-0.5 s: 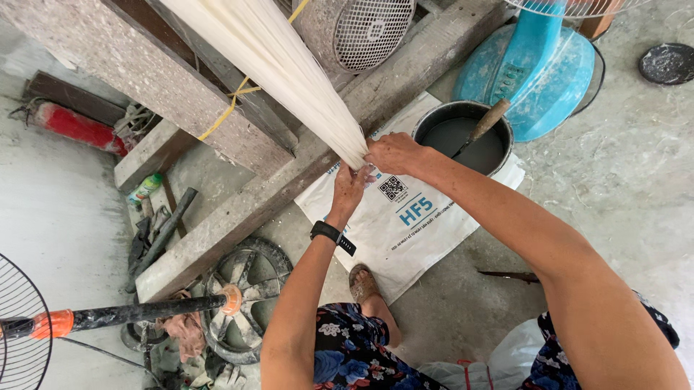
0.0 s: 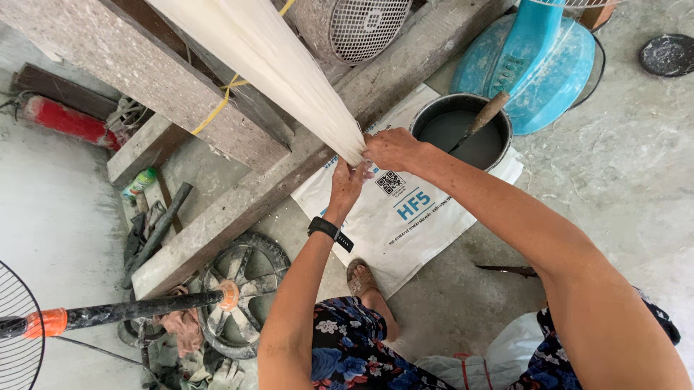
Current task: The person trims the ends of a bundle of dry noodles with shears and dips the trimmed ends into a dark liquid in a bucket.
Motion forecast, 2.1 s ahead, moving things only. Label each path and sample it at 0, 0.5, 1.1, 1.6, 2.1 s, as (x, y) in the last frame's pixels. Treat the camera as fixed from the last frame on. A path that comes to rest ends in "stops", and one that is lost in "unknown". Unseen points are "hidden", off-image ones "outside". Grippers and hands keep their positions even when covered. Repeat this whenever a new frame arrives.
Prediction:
bundle of long white dry noodles: (271, 63) (282, 71) (283, 74) (289, 78) (289, 82)

